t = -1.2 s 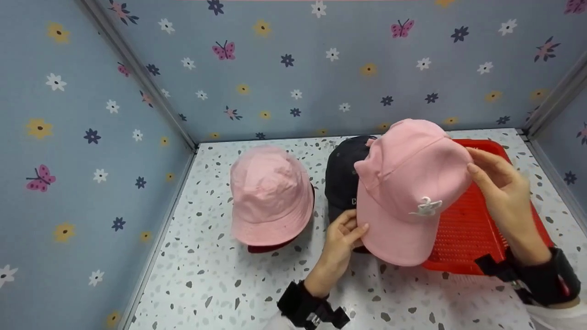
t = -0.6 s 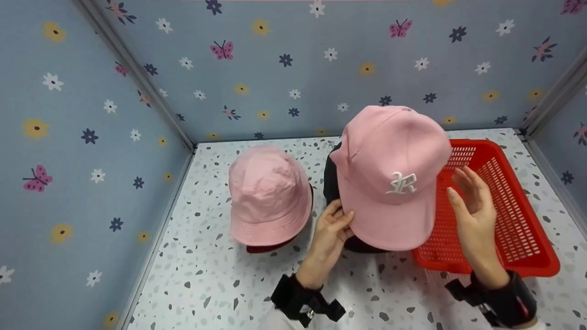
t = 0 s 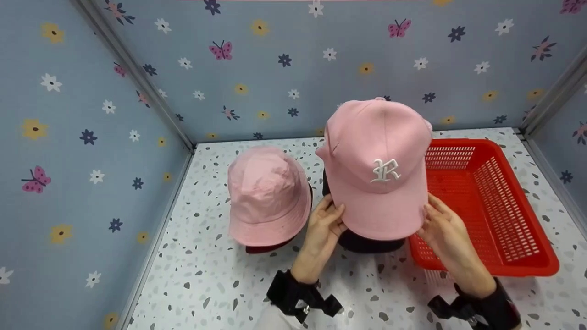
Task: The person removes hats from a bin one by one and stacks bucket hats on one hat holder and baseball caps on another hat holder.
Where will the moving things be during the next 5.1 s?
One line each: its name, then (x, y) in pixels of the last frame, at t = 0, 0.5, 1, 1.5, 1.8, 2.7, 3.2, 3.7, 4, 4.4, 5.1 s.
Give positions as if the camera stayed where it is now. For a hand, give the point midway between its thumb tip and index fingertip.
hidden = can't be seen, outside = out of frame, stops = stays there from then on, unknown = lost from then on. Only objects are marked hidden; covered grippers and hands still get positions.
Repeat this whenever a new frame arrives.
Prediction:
pink baseball cap: (377, 167) (376, 165) (382, 164) (379, 155) (374, 154) (369, 173) (368, 184) (367, 188) stops
left hand: (336, 197) (332, 191) (318, 147) (321, 129) (320, 129) (321, 149) (320, 162) (318, 166) (317, 166) (319, 165) (321, 162)
right hand: (415, 194) (411, 197) (417, 196) (412, 189) (406, 188) (398, 204) (399, 214) (394, 220) (394, 219) (399, 175) (392, 154)

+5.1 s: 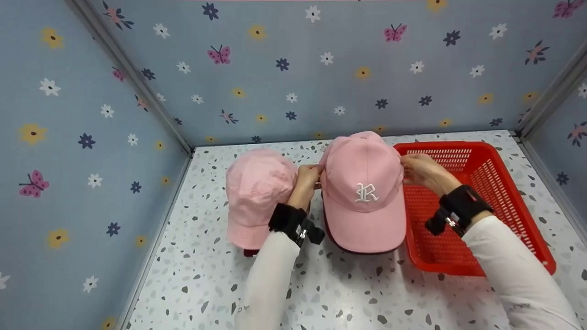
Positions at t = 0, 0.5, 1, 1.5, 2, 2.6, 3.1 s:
left hand: (319, 165) (315, 165) (316, 172) (315, 173) (317, 187) stops
right hand: (389, 157) (390, 161) (392, 175) (392, 175) (392, 180) (395, 189) (393, 187)

